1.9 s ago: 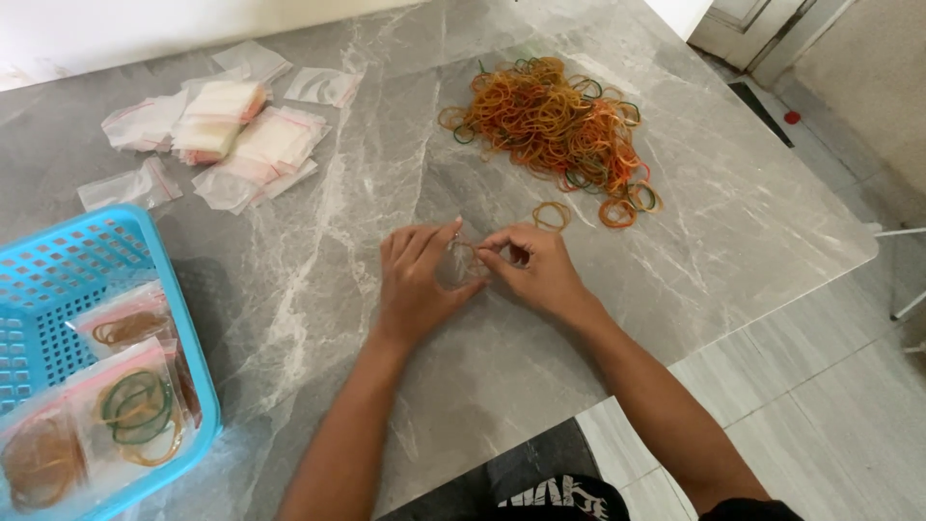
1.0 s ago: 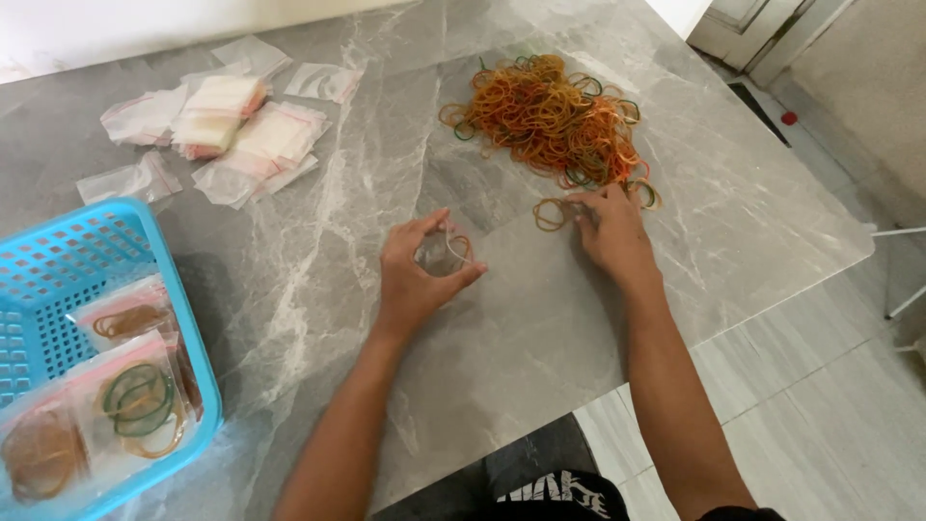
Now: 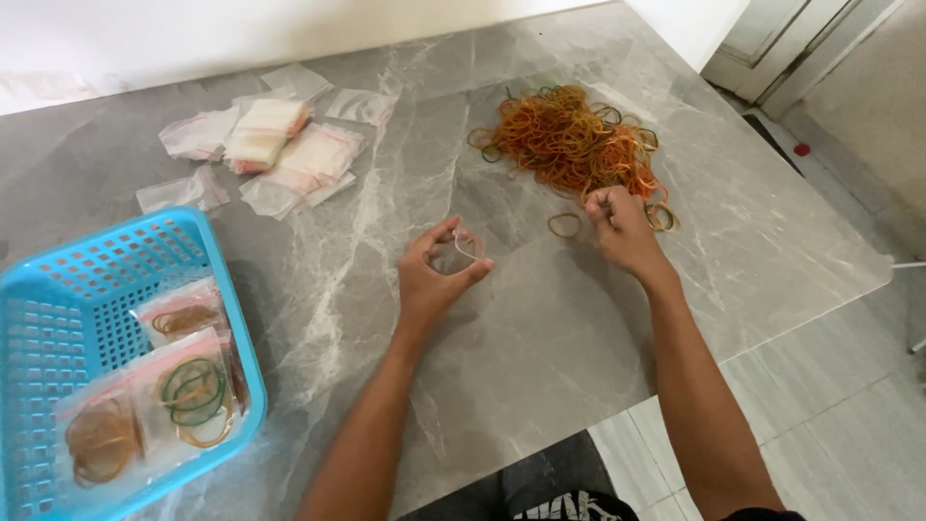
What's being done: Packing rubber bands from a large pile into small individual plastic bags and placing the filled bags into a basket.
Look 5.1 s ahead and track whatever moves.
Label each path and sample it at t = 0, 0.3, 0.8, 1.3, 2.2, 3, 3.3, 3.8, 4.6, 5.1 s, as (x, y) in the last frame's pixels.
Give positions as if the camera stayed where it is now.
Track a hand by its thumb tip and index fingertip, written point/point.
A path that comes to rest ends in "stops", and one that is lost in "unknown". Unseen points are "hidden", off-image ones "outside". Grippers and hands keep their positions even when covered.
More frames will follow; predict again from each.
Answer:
yellow rubber band: (595, 207) (530, 208) (482, 245) (486, 248) (477, 232) (476, 245) (475, 250) (472, 249) (467, 251) (467, 244)
right hand: (581, 208)/(585, 216) (528, 204)/(532, 221) (485, 243)/(497, 264) (498, 240)/(487, 239) (489, 232)/(488, 219) (485, 236)/(488, 234) (488, 252)/(484, 244) (477, 251)/(478, 227) (468, 247)/(471, 240) (475, 224)/(472, 227)

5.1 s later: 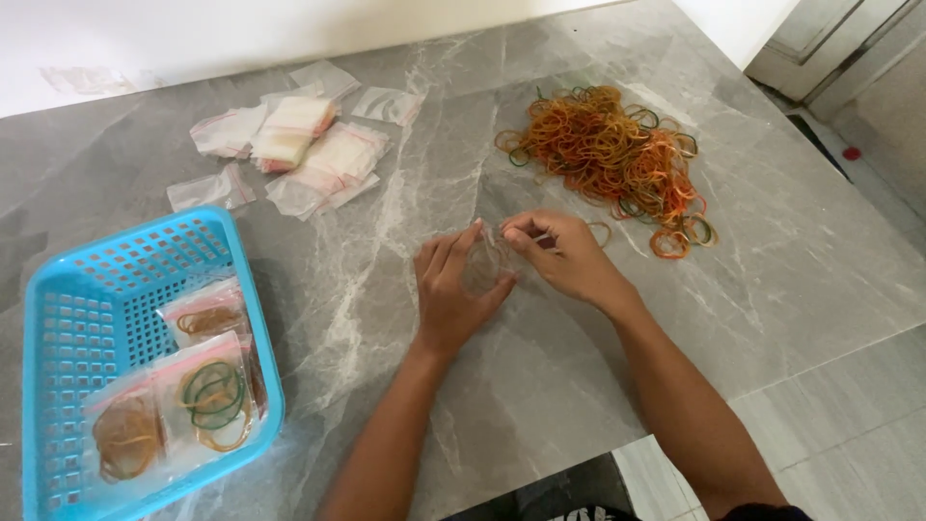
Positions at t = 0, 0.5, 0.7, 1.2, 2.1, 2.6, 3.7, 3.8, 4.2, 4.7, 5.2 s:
yellow rubber band: (596, 233) (593, 233) (592, 233) (577, 230) (507, 256) (506, 261) (508, 262) (508, 262) (508, 262) (508, 262) hidden
red rubber band: hidden hidden hidden hidden hidden hidden hidden hidden hidden (645, 196) (534, 230)
left hand: (516, 270)/(479, 221) (519, 273)/(484, 220) (524, 278)/(491, 224) (519, 283)/(491, 230) (517, 284)/(499, 236) (516, 278)/(497, 231) (519, 281)/(500, 230) (520, 282)/(499, 231) (520, 283)/(499, 231) (524, 280)/(498, 228) (519, 279)/(492, 227)
right hand: (503, 232)/(500, 234) (543, 204)/(528, 214) (610, 227)/(605, 213) (586, 221)/(588, 224) (512, 249)/(514, 251) (515, 255)/(518, 256) (516, 248)/(525, 241) (556, 214)/(565, 208) (622, 219)/(623, 209) (642, 189)/(643, 190) (559, 225)/(555, 221)

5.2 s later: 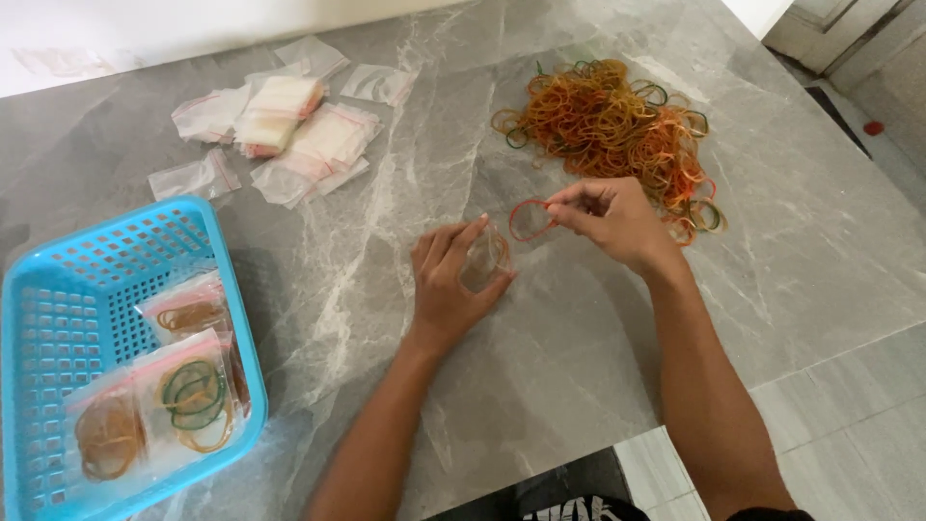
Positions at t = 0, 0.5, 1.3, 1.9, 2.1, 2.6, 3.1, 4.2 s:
small clear zip bag: (486, 253) (488, 255) (488, 258) (489, 258) (490, 257) (485, 273) (481, 281) (492, 291)
red rubber band: (530, 220) (504, 243) (498, 249) (495, 254) (496, 256) (491, 275) (487, 280) (497, 291)
left hand: (514, 271)/(485, 217) (513, 274)/(486, 218) (515, 276)/(488, 221) (513, 271)/(489, 221) (514, 271)/(486, 221) (473, 241)/(477, 227) (467, 237)/(470, 235) (485, 244)/(485, 243)
right hand: (556, 214)/(551, 210) (514, 240)/(514, 233) (504, 247)/(508, 242) (499, 260)/(504, 254) (506, 244)/(504, 251) (496, 255)/(493, 260) (499, 272)/(497, 256) (494, 257)/(492, 252)

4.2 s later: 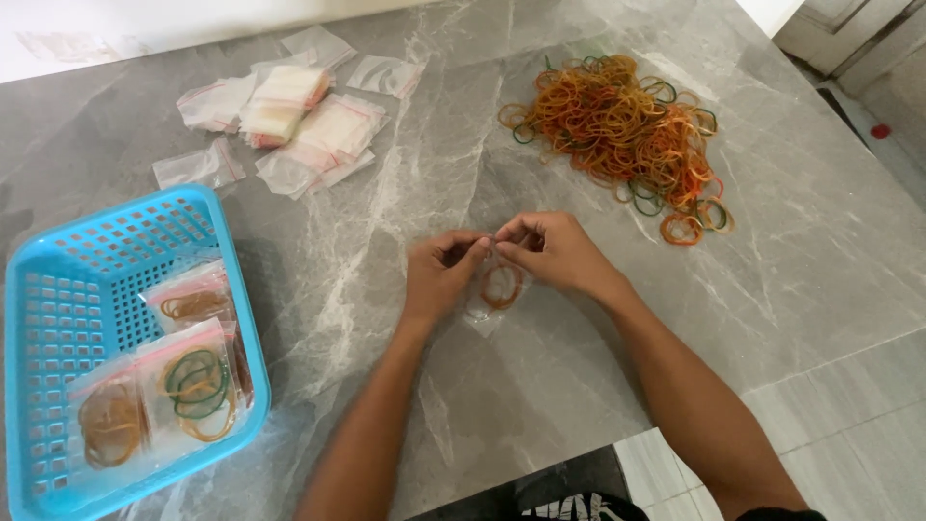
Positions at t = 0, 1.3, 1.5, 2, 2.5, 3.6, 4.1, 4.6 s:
small clear zip bag: (496, 285) (498, 288) (496, 288) (494, 293) (491, 291) (482, 285) (476, 277) (308, 299)
red rubber band: (501, 285) (502, 285) (502, 285) (500, 290) (497, 289) (485, 285) (479, 272) (310, 296)
left hand: (490, 238)/(490, 237) (488, 241)/(487, 244) (485, 239)/(484, 245) (490, 245)/(487, 248) (487, 244)/(484, 247) (482, 238)/(475, 241) (461, 225)/(459, 209) (431, 208)/(444, 186)
right hand: (499, 251)/(497, 246) (495, 258)/(499, 261) (492, 258)/(495, 257) (491, 256)/(493, 256) (491, 252)/(496, 260) (521, 271)/(531, 285) (491, 254)/(495, 250) (321, 259)/(318, 258)

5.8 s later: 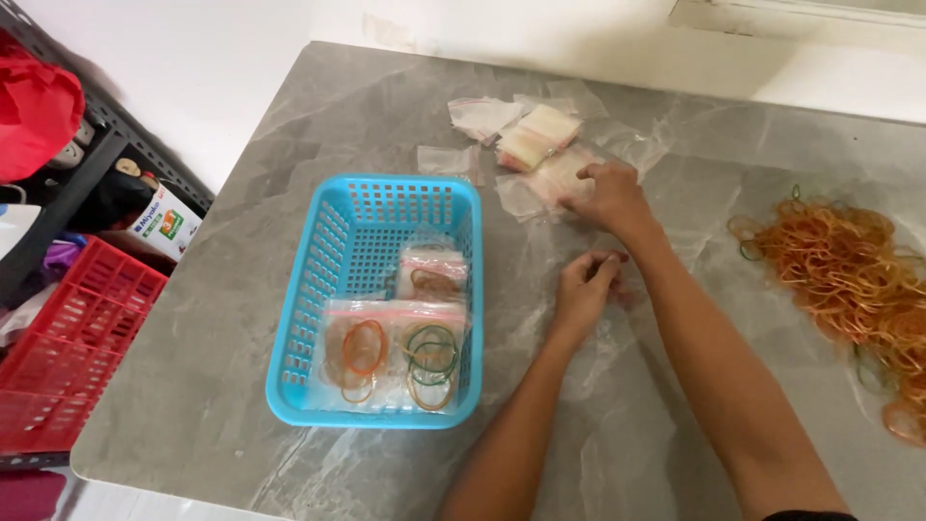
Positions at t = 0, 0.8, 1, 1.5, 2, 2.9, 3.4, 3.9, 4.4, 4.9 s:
small clear zip bag: (570, 181) (638, 258) (638, 270) (633, 296) (648, 305) (657, 310) (658, 310) (654, 311) (653, 321) (670, 319)
left hand: (619, 259)/(626, 260) (602, 262)/(612, 256) (607, 270)/(615, 265) (636, 290)/(626, 290) (653, 297)/(648, 294) (657, 307)/(660, 303) (667, 307)/(665, 303) (653, 304)/(653, 304) (638, 307)/(631, 313) (675, 359)/(681, 280)
right hand: (563, 200)/(581, 178) (683, 247)/(671, 258) (689, 273)/(675, 281) (637, 322)/(655, 306) (656, 313)/(653, 314) (673, 320)/(679, 316) (667, 313)/(669, 309) (668, 315)/(661, 315) (656, 333)/(671, 318) (699, 311)/(702, 319)

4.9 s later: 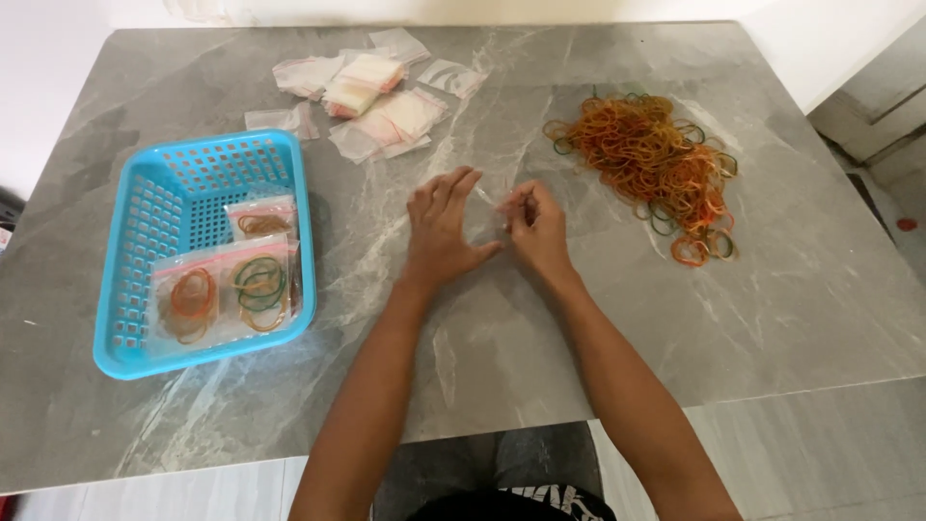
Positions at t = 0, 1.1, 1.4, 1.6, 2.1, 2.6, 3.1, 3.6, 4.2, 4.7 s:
small clear zip bag: (485, 213) (493, 229) (500, 230) (500, 229) (501, 226) (497, 226) (501, 226) (509, 232) (504, 223) (505, 224)
red rubber band: hidden hidden hidden hidden (631, 161) (568, 183) (532, 221) (522, 225) (514, 215) (527, 234)
left hand: (501, 247)/(479, 174) (506, 240)/(499, 206) (514, 250)/(509, 200) (516, 249)/(507, 197) (520, 251)/(505, 195) (520, 245)/(503, 197) (521, 248)/(507, 198) (524, 254)/(520, 202) (525, 242)/(511, 193) (528, 244)/(512, 192)
right hand: (507, 200)/(508, 205) (511, 211)/(520, 201) (621, 162)/(633, 147) (626, 166)/(633, 158) (632, 150)/(631, 151) (581, 173)/(582, 171) (531, 215)/(524, 215) (518, 226)/(528, 210) (532, 208)/(531, 194) (533, 236)/(530, 220)

